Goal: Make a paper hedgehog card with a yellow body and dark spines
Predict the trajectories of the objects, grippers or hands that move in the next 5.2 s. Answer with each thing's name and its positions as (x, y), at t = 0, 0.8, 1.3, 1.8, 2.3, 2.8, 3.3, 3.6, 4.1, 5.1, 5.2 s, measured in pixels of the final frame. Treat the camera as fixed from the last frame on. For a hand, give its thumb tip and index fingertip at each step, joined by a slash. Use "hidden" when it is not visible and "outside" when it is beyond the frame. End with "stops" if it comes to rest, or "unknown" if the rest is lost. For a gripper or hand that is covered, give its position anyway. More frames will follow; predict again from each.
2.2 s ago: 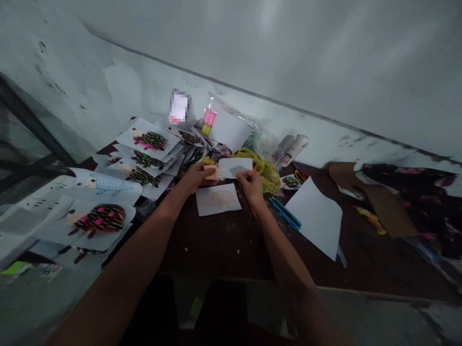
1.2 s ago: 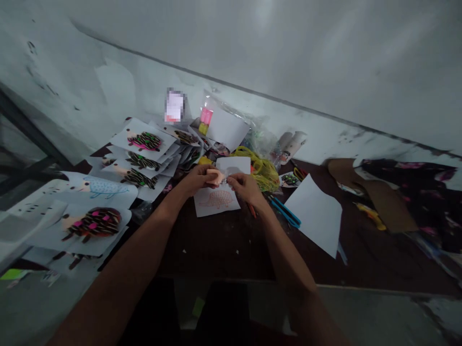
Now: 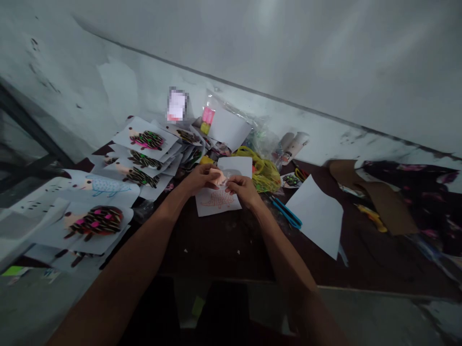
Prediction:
peach clay lump in clear wrapper: (218, 178) (217, 177) (218, 179) (219, 180) (213, 173) (207, 167) (205, 165) stops
small pinch of peach clay: hidden hidden hidden hidden (233, 170) (234, 170) (229, 175) (226, 175) (225, 178) (222, 183) (222, 183)
left hand: (224, 175)/(220, 172) (223, 177)/(220, 173) (224, 177)/(223, 176) (227, 179)/(225, 177) (218, 171)/(215, 169) (206, 166)/(206, 161) (202, 167)/(204, 161) (206, 160)/(205, 161) (200, 166)/(204, 157) (224, 186)/(222, 185) (224, 186)/(221, 185)
right hand: (225, 183)/(225, 185) (227, 178)/(230, 181) (223, 182)/(222, 175) (224, 182)/(222, 182) (233, 171)/(230, 173) (234, 169)/(233, 169) (228, 175)/(227, 177) (226, 176)/(222, 176) (214, 173)/(213, 174) (219, 183)/(221, 185) (219, 183)/(221, 184)

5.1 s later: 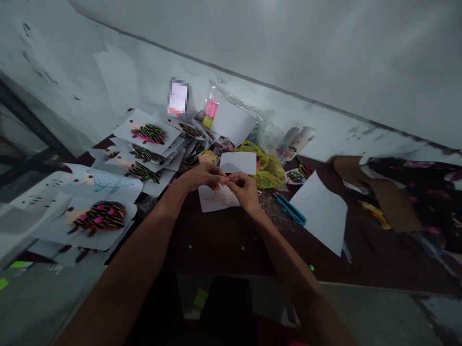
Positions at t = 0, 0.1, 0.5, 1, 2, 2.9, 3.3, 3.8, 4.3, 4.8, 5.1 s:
small pinch of peach clay: (226, 179) (226, 179) (226, 179) (229, 179) (217, 194) (214, 199) (218, 197) stops
left hand: (229, 182)/(226, 181) (228, 182)/(225, 181) (229, 180)/(224, 183) (221, 172)/(219, 169) (208, 184)/(211, 185) (208, 185)/(211, 186) (208, 185)/(212, 186) (210, 187)/(212, 188) stops
right hand: (223, 179)/(225, 181) (224, 179)/(225, 180) (227, 179)/(224, 179) (228, 180)/(226, 181) (217, 194)/(214, 195) (216, 207)/(212, 206) (223, 202)/(216, 199) (219, 204)/(215, 200) (224, 202)/(216, 194) stops

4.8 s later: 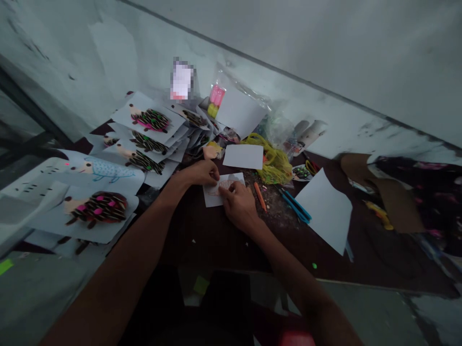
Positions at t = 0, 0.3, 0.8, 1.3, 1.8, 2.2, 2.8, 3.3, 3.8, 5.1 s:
small pinch of peach clay: (219, 189) (221, 190) (221, 191) (219, 194) (225, 191) (229, 189) (227, 180) (229, 180) (222, 189) hidden
left hand: (214, 184)/(217, 182) (214, 183)/(217, 181) (214, 184)/(217, 181) (214, 184)/(217, 181) (213, 184)/(217, 182) (215, 178)/(219, 177) (229, 189)/(238, 172) (230, 185)/(233, 174) (223, 172)/(222, 169) (209, 177)/(212, 177)
right hand: (226, 197)/(219, 189) (227, 196)/(219, 188) (227, 197)/(220, 190) (223, 199)/(219, 196) (220, 204)/(212, 199) (231, 187)/(227, 184) (225, 185)/(222, 183) (230, 183)/(227, 185) (222, 188)/(218, 191) (216, 202)/(210, 195)

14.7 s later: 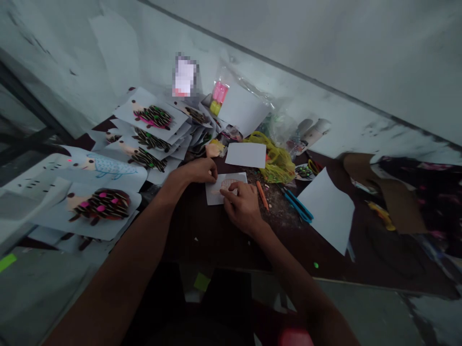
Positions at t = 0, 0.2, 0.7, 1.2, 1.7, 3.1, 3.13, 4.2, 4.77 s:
left hand: (211, 181)/(214, 181) (212, 181)/(214, 180) (212, 176)/(217, 174) (213, 176)/(217, 175) (213, 176)/(219, 176) (207, 180)/(226, 172) (207, 180)/(226, 171) (207, 180)/(225, 174) (207, 181)/(224, 178)

